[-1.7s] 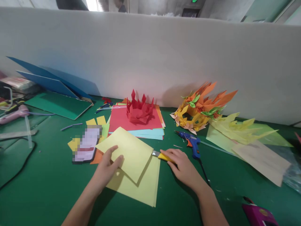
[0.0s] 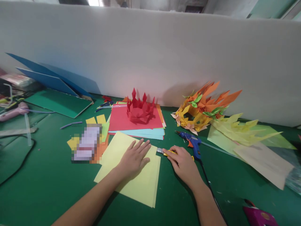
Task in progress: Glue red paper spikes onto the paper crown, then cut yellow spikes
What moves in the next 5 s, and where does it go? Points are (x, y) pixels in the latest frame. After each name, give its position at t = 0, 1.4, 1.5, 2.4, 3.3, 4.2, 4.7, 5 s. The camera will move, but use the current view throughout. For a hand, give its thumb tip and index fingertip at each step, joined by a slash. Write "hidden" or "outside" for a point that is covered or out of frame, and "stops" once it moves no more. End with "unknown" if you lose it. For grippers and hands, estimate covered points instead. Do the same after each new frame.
yellow utility knife: (171, 154) (171, 152) (171, 151) (167, 150) (164, 147) (159, 145) (160, 149) (159, 148)
left hand: (151, 158)/(152, 146) (150, 165)/(150, 149) (149, 164)/(149, 147) (144, 156)/(145, 144) (144, 156)/(139, 141) (142, 156)/(130, 138) (143, 154)/(134, 141) (141, 151)/(134, 140)
right hand: (169, 155)/(162, 150) (169, 153)/(160, 151) (169, 153)/(159, 150) (164, 152)/(156, 149) (161, 149)/(153, 147) (156, 147)/(148, 145) (157, 151)/(149, 149) (156, 151)/(148, 149)

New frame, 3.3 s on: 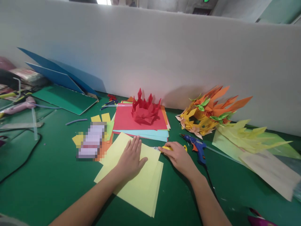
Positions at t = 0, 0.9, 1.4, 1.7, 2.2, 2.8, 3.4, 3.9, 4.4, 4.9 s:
yellow utility knife: (168, 149) (164, 147) (165, 150) (164, 149) (161, 147) (155, 142) (149, 138) (146, 135) (146, 134) (144, 132)
left hand: (148, 157)/(143, 141) (146, 156)/(134, 138) (147, 154)/(138, 141) (145, 151)/(138, 140) (146, 153)/(134, 137) unknown
right hand: (165, 151)/(157, 148) (160, 149)/(152, 146) (161, 152)/(153, 150) (160, 152)/(153, 149) (157, 150)/(151, 147) (151, 146)/(146, 143) (143, 141)/(139, 137) (140, 138)/(136, 135) (143, 137)/(138, 133) (141, 136)/(137, 132)

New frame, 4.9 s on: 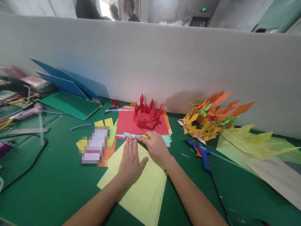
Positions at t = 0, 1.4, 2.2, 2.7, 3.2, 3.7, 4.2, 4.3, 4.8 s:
yellow utility knife: (147, 137) (181, 149) (183, 149) (183, 149) (183, 149) (183, 149) (183, 149) (183, 149) (175, 142)
red paper crown: (148, 116) (148, 116) (148, 116) (148, 116) (148, 116) (147, 114) (141, 99) (145, 106) (148, 114)
pale yellow paper sheet: (137, 164) hidden (136, 170) (170, 135) (178, 121) (178, 121) (150, 121) (151, 123) (150, 127)
right hand: (144, 141)/(139, 136) (163, 147)/(168, 134) (151, 158)/(152, 137) (186, 136)/(186, 134) (196, 130)/(190, 121) (189, 131)/(186, 121) (160, 124)/(160, 116) (158, 124)/(159, 115) (174, 145)/(172, 138)

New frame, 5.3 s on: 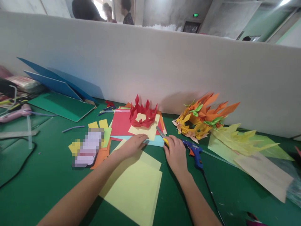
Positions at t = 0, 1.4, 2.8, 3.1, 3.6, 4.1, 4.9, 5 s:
pale yellow paper sheet: (135, 161) (138, 178) (141, 165) (140, 161) (143, 156) (144, 162) (142, 160) (142, 159)
stack of large pale yellow sheets: (132, 190) (137, 182) (139, 174) stops
left hand: (145, 144)/(149, 140) (132, 180)/(143, 176) (132, 149)/(139, 148) (141, 142)/(141, 135) (142, 143)/(140, 135) (142, 148)/(140, 151) (140, 149)/(137, 155) (140, 149)/(137, 155)
right hand: (165, 145)/(162, 140) (151, 180)/(152, 155) (157, 163)/(150, 161) (154, 157)/(152, 161) (155, 148)/(160, 145) (150, 146)/(158, 136) (147, 155)/(149, 146) (147, 155)/(149, 146)

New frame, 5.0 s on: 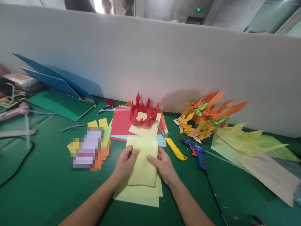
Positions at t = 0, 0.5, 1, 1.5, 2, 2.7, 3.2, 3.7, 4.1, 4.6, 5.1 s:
pale yellow paper sheet: (143, 161) (143, 162) (143, 162) (144, 160) (145, 160) (142, 158) (142, 159) (142, 159) (142, 156) stops
left hand: (140, 150)/(137, 155) (141, 150)/(139, 152) (140, 150)/(138, 154) (140, 150)/(132, 143) (139, 150)/(137, 151) (134, 151)/(138, 153) (134, 152)/(137, 153) (134, 151)/(137, 153) (132, 149)/(136, 150) stops
right hand: (148, 156)/(150, 147) (147, 156)/(151, 147) (147, 156)/(150, 147) (148, 154)/(152, 145) (149, 153)/(154, 145) (141, 162)/(135, 162) (152, 154)/(149, 157) (152, 154)/(151, 148) (153, 150)/(151, 146) (151, 154)/(150, 155) (151, 163)/(148, 161)

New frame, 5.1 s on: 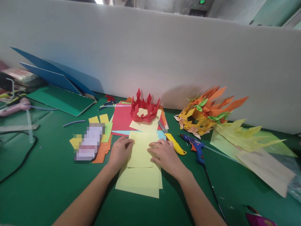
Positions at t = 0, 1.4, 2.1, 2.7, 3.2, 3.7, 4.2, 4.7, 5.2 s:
pale yellow paper sheet: (141, 150) (147, 140) (145, 143) (147, 143) (146, 142) (144, 140) (143, 143) (144, 146) (141, 147)
left hand: (131, 143)/(134, 144) (140, 147)/(141, 145) (139, 150)/(141, 145) (141, 151)/(144, 142) (139, 150)/(142, 141) (138, 149)/(139, 139) (134, 151)/(138, 143) (134, 152)/(137, 143) (100, 137)/(98, 128)
right hand: (152, 157)/(148, 155) (151, 147)/(149, 147) (149, 149)/(149, 150) (153, 144)/(152, 147) (154, 142)/(153, 147) (152, 146)/(153, 150) (152, 147)/(149, 149) (153, 155)/(146, 149) (153, 157)/(145, 148)

